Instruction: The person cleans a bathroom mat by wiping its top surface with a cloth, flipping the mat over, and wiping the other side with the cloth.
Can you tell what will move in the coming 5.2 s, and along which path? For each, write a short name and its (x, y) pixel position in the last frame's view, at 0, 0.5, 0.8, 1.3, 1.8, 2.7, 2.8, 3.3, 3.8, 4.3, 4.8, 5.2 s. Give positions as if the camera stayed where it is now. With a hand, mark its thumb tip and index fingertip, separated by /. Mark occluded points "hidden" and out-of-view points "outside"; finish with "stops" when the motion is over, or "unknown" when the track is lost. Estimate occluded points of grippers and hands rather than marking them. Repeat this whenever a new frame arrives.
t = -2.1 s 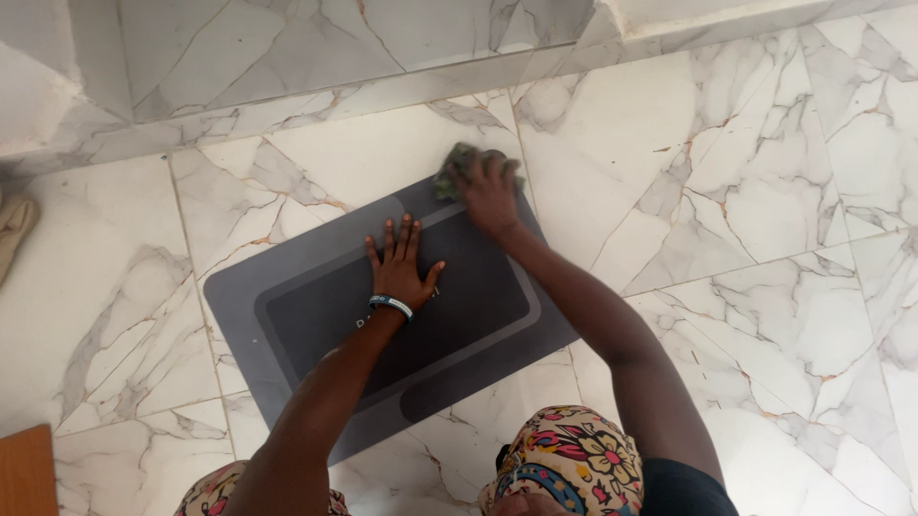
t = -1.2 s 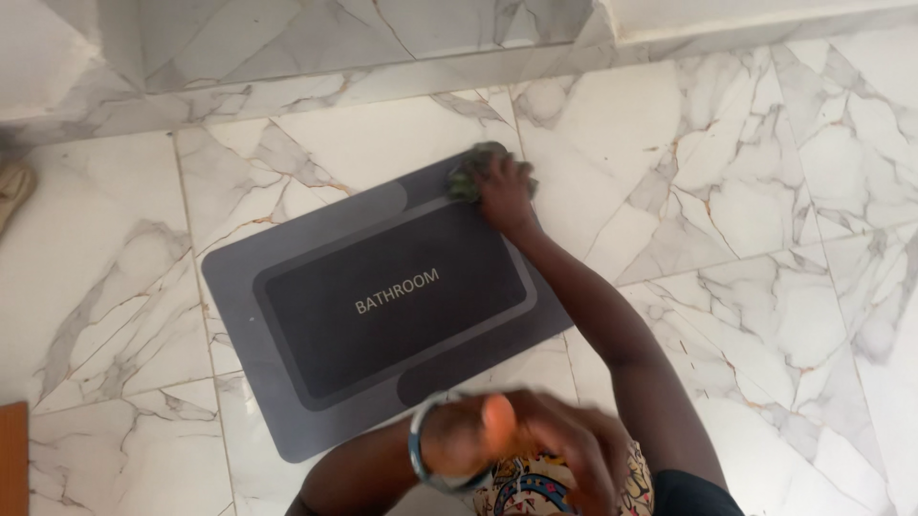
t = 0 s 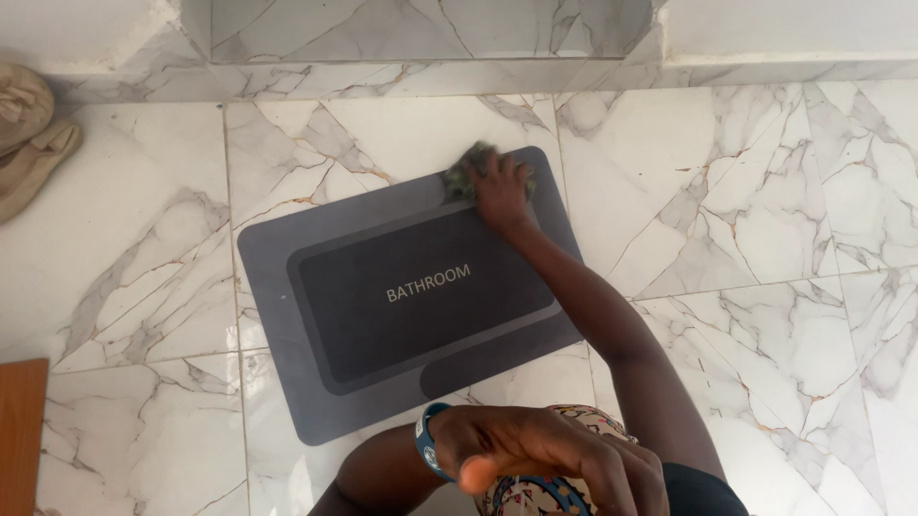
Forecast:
green plaid cloth: (473, 172) (451, 180) (431, 183) (450, 186) (480, 207) (525, 182) (511, 199) (498, 167) (522, 157) (546, 233) (519, 211) (505, 202)
left hand: (465, 447)/outside (412, 258)/(368, 198) (426, 268)/(377, 195) (428, 271)/(381, 197) (486, 264)/(440, 189) (499, 256)/(442, 184) (513, 252)/(459, 181) (510, 250)/(460, 180) (522, 250)/(474, 173) (522, 242)/(475, 165) (501, 220)/(473, 170) (486, 220)/(487, 174)
right hand: (485, 187)/(468, 164) (461, 198)/(444, 172) (442, 201)/(422, 178) (458, 206)/(437, 184) (489, 230)/(467, 208) (530, 204)/(518, 175) (514, 214)/(499, 187) (500, 184)/(489, 161) (526, 173)/(518, 144) (549, 255)/(538, 227) (536, 214)/(521, 191) (520, 219)/(516, 176)

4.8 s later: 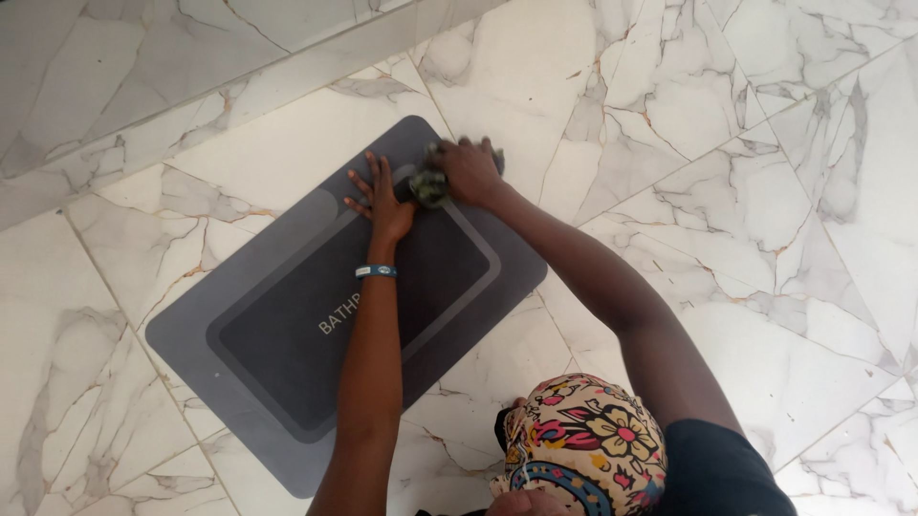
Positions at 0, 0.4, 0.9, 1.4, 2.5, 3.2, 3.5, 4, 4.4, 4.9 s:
green plaid cloth: (435, 181) (418, 177) (435, 159) (430, 170) (471, 260) (424, 198) (447, 224) (494, 293) (437, 248) (437, 270)
left hand: (424, 196)/(378, 157) (409, 201)/(392, 157) (403, 222)/(384, 187) (430, 258)/(386, 194) (415, 244)/(396, 191) (418, 240)/(394, 190) (420, 239)/(395, 189) (419, 238)/(393, 188) (409, 238)/(393, 186) (402, 225)/(393, 190)
right hand: (452, 178)/(429, 160) (440, 188)/(419, 148) (454, 175)/(419, 155) (443, 192)/(425, 190) (475, 244)/(458, 246) (449, 229)/(415, 204) (477, 244)/(440, 230) (517, 292)/(474, 301) (460, 263)/(427, 248) (472, 277)/(434, 273)

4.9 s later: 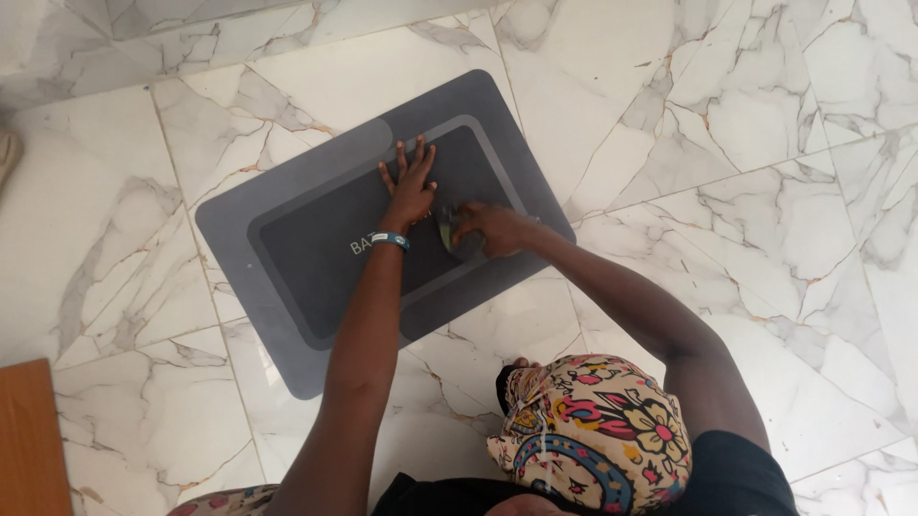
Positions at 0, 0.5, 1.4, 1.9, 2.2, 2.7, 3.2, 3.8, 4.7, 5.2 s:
green plaid cloth: (459, 231) (464, 228) (480, 194) (469, 216) (474, 264) (490, 319) (440, 298) (462, 296) (424, 197) (402, 279)
left hand: (432, 184)/(431, 147) (433, 187)/(431, 144) (435, 183)/(437, 142) (454, 195)/(432, 144) (460, 209)/(430, 140) (439, 243)/(440, 194) (393, 233)/(391, 192) (390, 230)/(389, 198) (346, 226)/(342, 205) (351, 238)/(344, 203)
right hand: (491, 245)/(455, 233) (489, 258)/(455, 237) (505, 220)/(479, 182) (494, 235)/(456, 219) (500, 285)/(461, 268) (501, 308)/(462, 308) (464, 311)/(430, 301) (476, 303)/(433, 285) (409, 225)/(409, 167) (411, 282)/(386, 266)

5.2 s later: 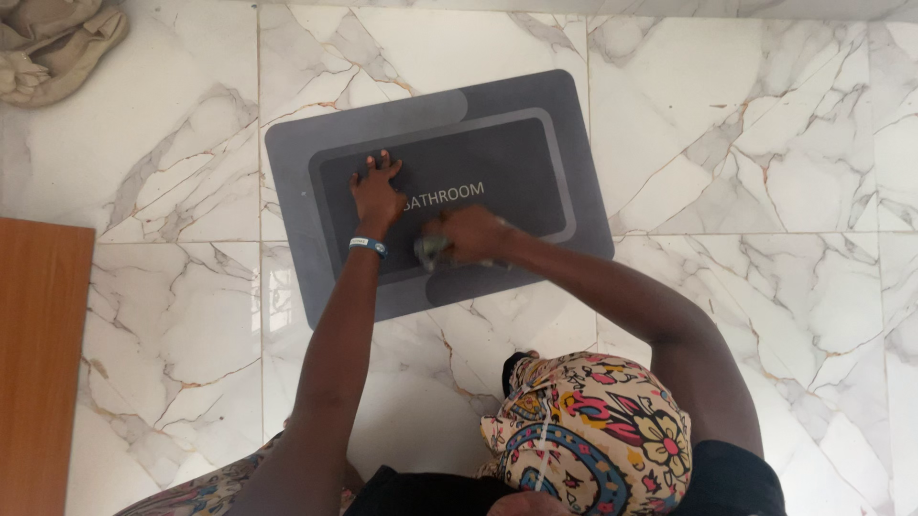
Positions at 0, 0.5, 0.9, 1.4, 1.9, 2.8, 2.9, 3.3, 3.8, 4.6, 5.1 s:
green plaid cloth: (438, 248) (458, 236) (593, 168) (584, 148) (573, 105) (593, 104) (579, 116) (559, 155) (546, 172) (572, 210) (558, 280)
left hand: (397, 197)/(401, 162) (406, 194)/(402, 168) (477, 235)/(486, 173) (505, 221)/(496, 141) (519, 217)/(495, 139) (516, 218)/(492, 141) (519, 218)/(495, 141) (521, 217)/(501, 140) (523, 211)/(522, 173) (539, 240)/(523, 165) (519, 231)/(526, 208)
right hand: (445, 253)/(426, 231) (464, 256)/(452, 226) (585, 183)/(607, 147) (588, 165)/(609, 128) (574, 120)/(591, 80) (598, 119)/(598, 82) (574, 134)/(571, 92) (563, 179)/(551, 139) (549, 200)/(538, 157) (566, 222)/(570, 186) (553, 282)/(551, 244)

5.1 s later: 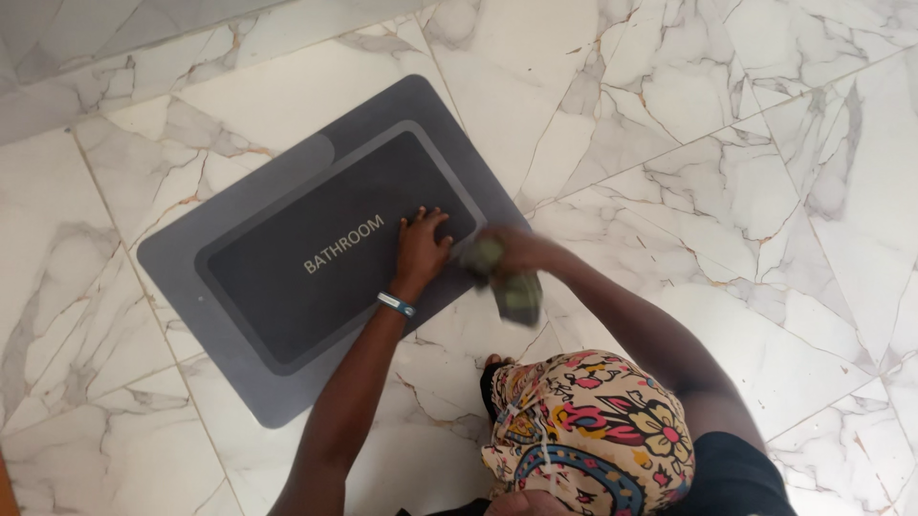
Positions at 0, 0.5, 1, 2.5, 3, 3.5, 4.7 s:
green plaid cloth: (502, 275) (453, 288) (399, 246) (363, 224) (367, 210) (402, 203) (439, 218)
left hand: (449, 244)/(446, 219) (416, 274)/(413, 240) (408, 273)/(384, 221) (353, 238)/(356, 213) (393, 251)/(381, 224) (428, 259)/(403, 227) (394, 291)/(329, 237)
right hand: (498, 280)/(482, 244) (450, 297)/(429, 254) (408, 228)/(410, 184) (377, 243)/(386, 197) (419, 237)/(406, 182) (396, 221)/(399, 178) (450, 245)/(427, 234)

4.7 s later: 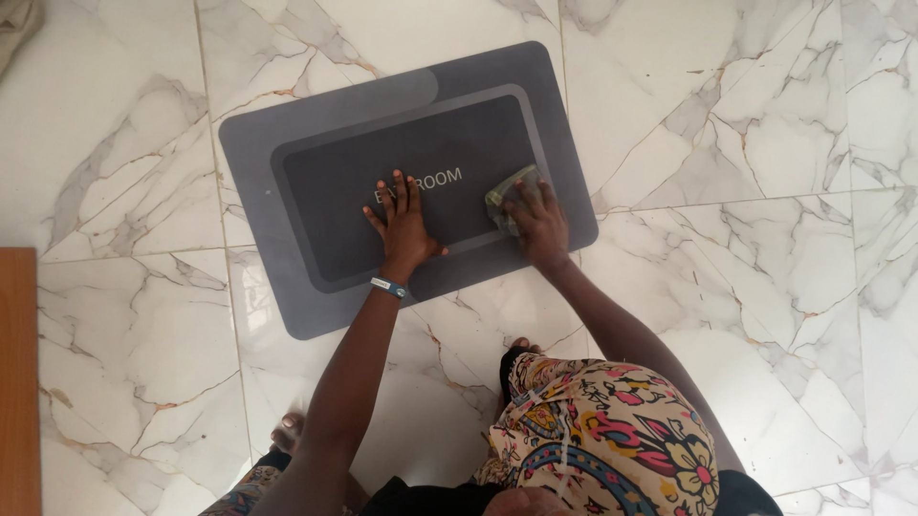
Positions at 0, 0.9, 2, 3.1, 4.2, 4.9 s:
green plaid cloth: (514, 198) (514, 150) (477, 193) (475, 215) (518, 180) (498, 256)
left hand: (447, 252)/(406, 178) (440, 266)/(459, 190) (448, 282)/(463, 229) (448, 267)/(434, 182) (453, 266)/(435, 185) (453, 262)/(438, 182)
right hand: (513, 228)/(498, 209) (514, 183)/(498, 157) (489, 229)/(468, 195) (493, 239)/(471, 233) (522, 214)/(504, 195) (513, 276)/(491, 270)

